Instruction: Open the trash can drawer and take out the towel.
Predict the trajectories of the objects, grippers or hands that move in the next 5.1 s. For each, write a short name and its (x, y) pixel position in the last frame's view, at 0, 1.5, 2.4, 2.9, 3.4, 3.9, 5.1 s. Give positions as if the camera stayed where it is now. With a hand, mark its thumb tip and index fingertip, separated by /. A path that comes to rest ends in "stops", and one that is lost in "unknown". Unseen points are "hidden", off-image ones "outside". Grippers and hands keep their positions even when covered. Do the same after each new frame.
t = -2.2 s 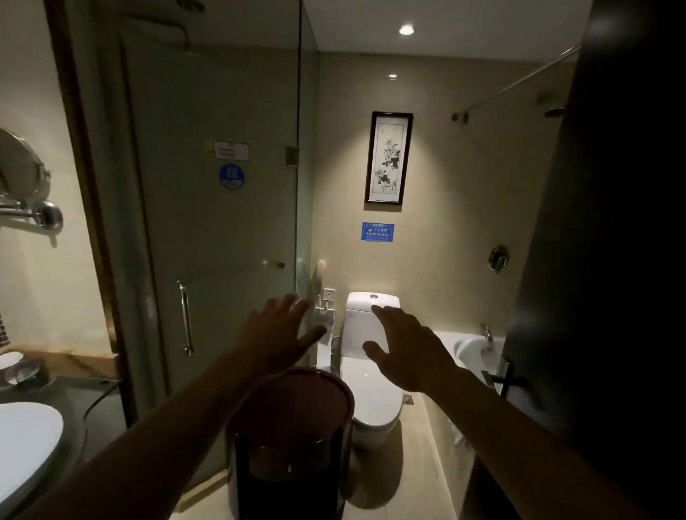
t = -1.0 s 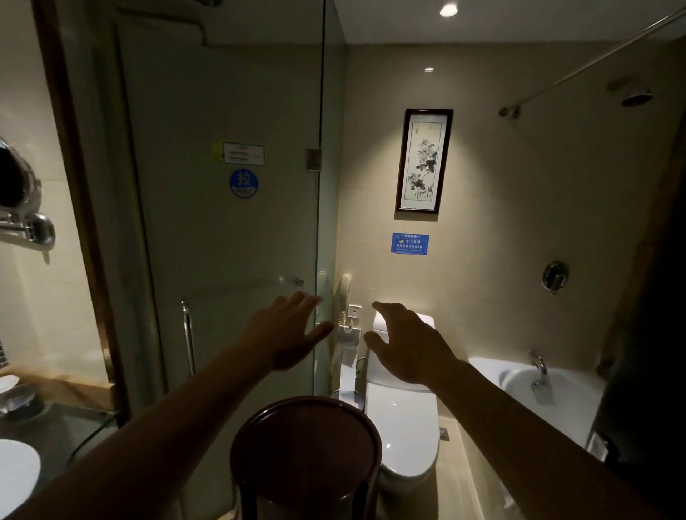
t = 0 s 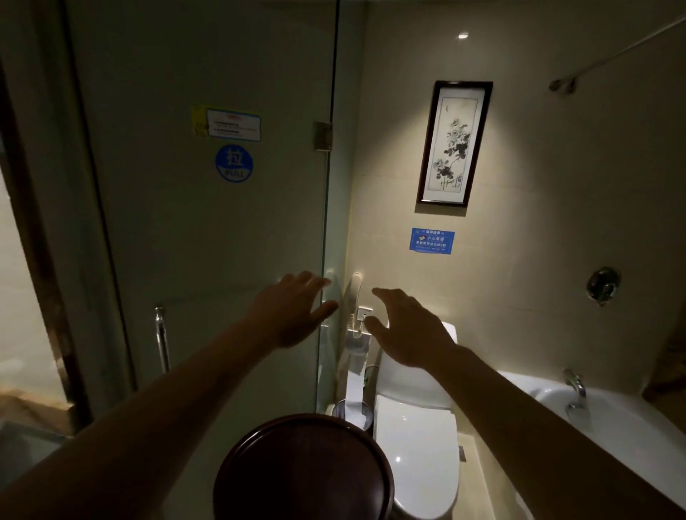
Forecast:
left hand: (336, 302)/(328, 277) (313, 248)/(310, 236) (313, 381)/(309, 358) outside outside outside outside
right hand: (365, 315)/(374, 288) (325, 257)/(331, 242) (326, 388)/(330, 365) outside outside outside outside

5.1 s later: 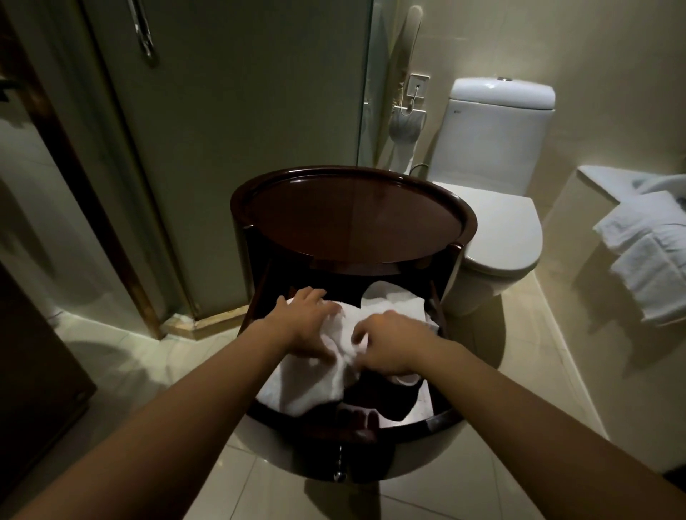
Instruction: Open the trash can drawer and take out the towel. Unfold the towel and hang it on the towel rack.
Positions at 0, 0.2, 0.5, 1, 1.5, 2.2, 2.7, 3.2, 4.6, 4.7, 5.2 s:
dark wooden trash can drawer: (348, 413) (348, 413) (348, 413) (348, 413) (348, 413) (348, 413) (348, 413) (350, 395) (346, 228) (344, 220) hidden
white towel: (397, 313) (389, 325) (387, 324) (392, 264) (410, 132) (397, 204) stops
white towel: (311, 365) (319, 357) (325, 354) (336, 299) (345, 164) (330, 227) (318, 215) (318, 215) (318, 215) (318, 215) (331, 221)
left hand: (335, 357)/(340, 304) (320, 384)/(337, 314) (316, 371)/(333, 306) (325, 266)/(342, 217) (340, 109)/(360, 73) (331, 193)/(347, 165) (351, 220)/(356, 185) (323, 444)/(343, 373) (337, 224)/(345, 199) (333, 195)/(339, 170) (326, 206)/(337, 173)
right hand: (355, 360)/(351, 340) (370, 367)/(369, 295) (369, 363)/(365, 319) (383, 261)/(374, 236) (393, 95)/(395, 80) (373, 194)/(373, 173) (394, 225)/(384, 196) (383, 442)/(367, 373) (375, 236)/(364, 208) (370, 204)/(364, 179) (376, 206)/(368, 184)

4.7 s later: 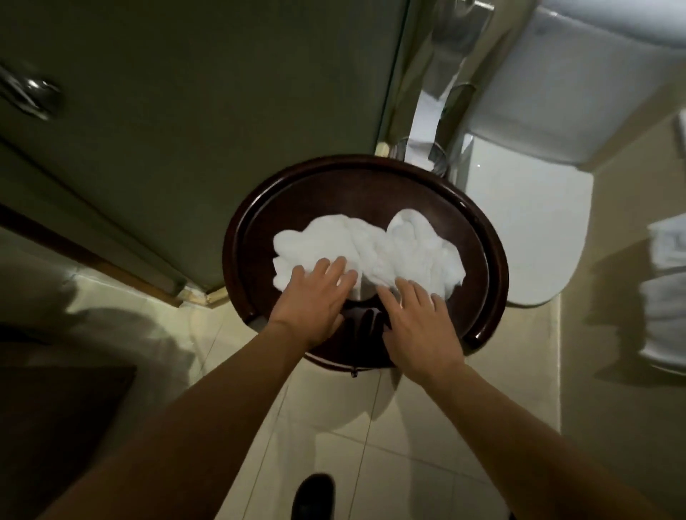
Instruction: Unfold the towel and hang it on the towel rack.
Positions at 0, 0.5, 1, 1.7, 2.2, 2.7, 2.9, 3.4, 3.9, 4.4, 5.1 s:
white towel: (422, 255) (426, 254) (345, 183) outside outside outside outside outside hidden hidden hidden
white towel: (327, 249) (340, 268) (292, 225) outside outside outside outside outside hidden hidden hidden
left hand: (342, 310)/(352, 266) (334, 273)/(350, 219) (264, 230)/(271, 172) unknown
right hand: (385, 329)/(381, 284) (393, 279)/(387, 237) (333, 211)/(315, 179) unknown

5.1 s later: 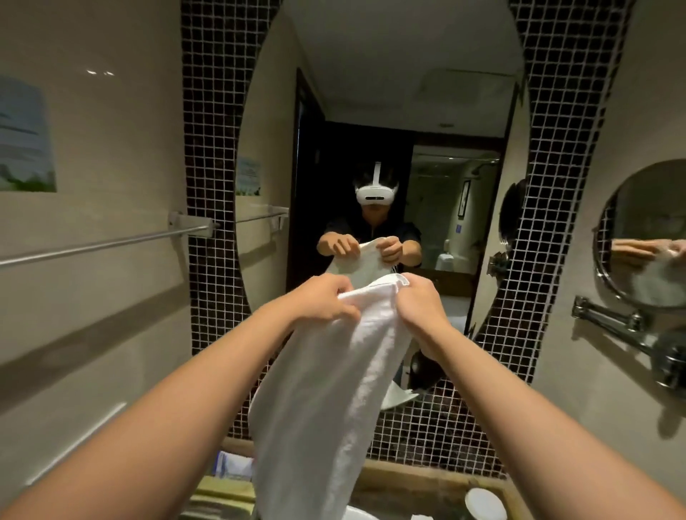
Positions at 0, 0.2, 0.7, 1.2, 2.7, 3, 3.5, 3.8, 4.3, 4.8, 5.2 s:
white towel: (327, 397) (349, 377) (353, 398) (372, 393) (377, 418) (374, 401) (256, 382) (77, 377) outside outside outside
left hand: (361, 312)/(348, 304) (328, 327)/(323, 326) (287, 308)/(293, 314) (274, 273)/(273, 289) (359, 351)/(368, 342) (333, 297)/(329, 303) (184, 216)/(171, 228) outside outside outside outside
right hand: (397, 289)/(379, 293) (393, 280)/(393, 290) (432, 275)/(426, 273) (465, 268)/(461, 281) (400, 314)/(393, 319) (417, 286)/(408, 286) (298, 221)/(283, 216) (127, 166)/(114, 131) outside (38, 299)/(45, 292) (22, 245)/(35, 267)

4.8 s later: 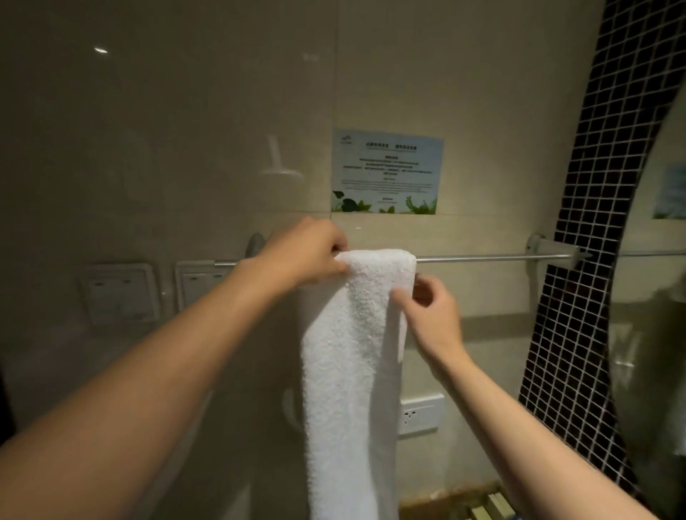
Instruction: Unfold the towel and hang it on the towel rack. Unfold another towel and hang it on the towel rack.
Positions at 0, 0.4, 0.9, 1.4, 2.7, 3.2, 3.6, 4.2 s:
white towel: (354, 375) (380, 333) (345, 355) (336, 327) (344, 358) (332, 363) (322, 382) (305, 403)
left hand: (352, 267)/(340, 263) (351, 223)/(349, 222) (339, 260)/(327, 267) (340, 215)/(338, 218) (331, 273)/(333, 267) (331, 274)/(329, 272) (338, 277)/(341, 269) outside
right hand: (395, 289)/(401, 286) (392, 251)/(395, 267) (415, 245)/(427, 257) (394, 258)/(398, 271) (395, 275)/(397, 285) (383, 296)/(387, 304) (387, 309)/(391, 303) outside

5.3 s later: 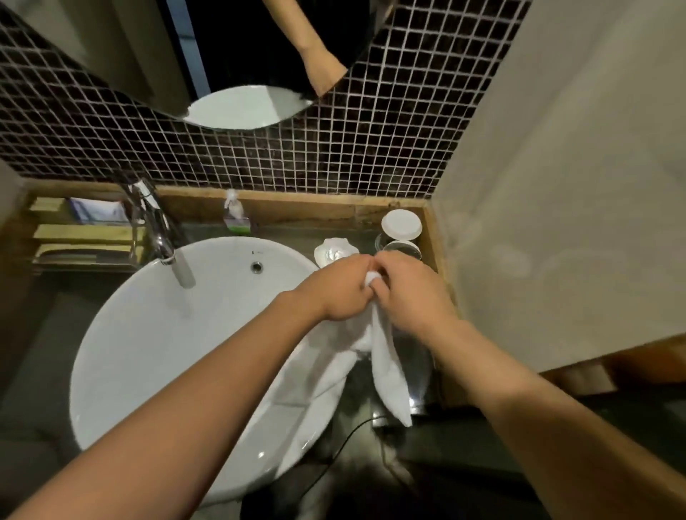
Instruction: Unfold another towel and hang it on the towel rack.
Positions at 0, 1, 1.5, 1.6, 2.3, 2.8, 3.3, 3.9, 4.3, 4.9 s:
right hand: (373, 277)/(373, 274) outside outside outside outside outside unknown

